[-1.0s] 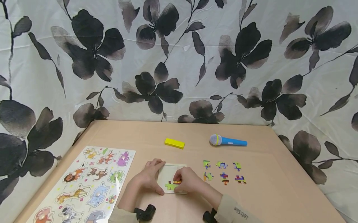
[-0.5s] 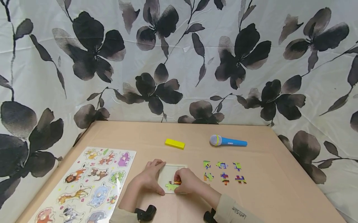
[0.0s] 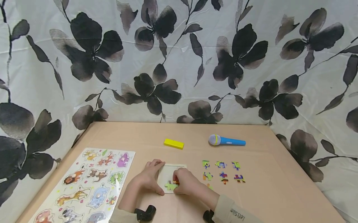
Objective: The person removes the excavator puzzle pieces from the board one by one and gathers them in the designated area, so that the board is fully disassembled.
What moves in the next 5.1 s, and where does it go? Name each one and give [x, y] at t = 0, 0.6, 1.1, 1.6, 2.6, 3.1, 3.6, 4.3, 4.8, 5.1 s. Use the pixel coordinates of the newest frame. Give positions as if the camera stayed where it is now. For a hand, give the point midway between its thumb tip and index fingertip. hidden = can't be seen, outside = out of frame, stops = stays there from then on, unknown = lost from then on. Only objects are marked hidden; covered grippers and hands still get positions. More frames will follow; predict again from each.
green puzzle piece with side tabs: [171, 186] [171, 185] [170, 184] [178, 183] [220, 189] [226, 192] stops
right hand: [173, 189] [174, 187] [173, 184] [182, 182] [224, 188] [229, 190] [229, 190] [228, 192] [222, 188] [214, 187]

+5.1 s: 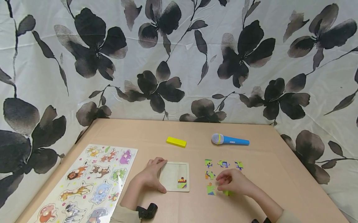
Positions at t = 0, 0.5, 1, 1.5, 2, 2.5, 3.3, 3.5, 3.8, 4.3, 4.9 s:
green and red corner puzzle piece: [182, 183] [182, 183] [182, 183] [182, 183] [182, 183] [182, 182] [186, 182] [192, 182] [204, 183] [227, 184] [245, 191]
right hand: [217, 187] [201, 185] [186, 182] [180, 185] [180, 186] [181, 186] [186, 179] [193, 179] [205, 179] [228, 181] [246, 187]

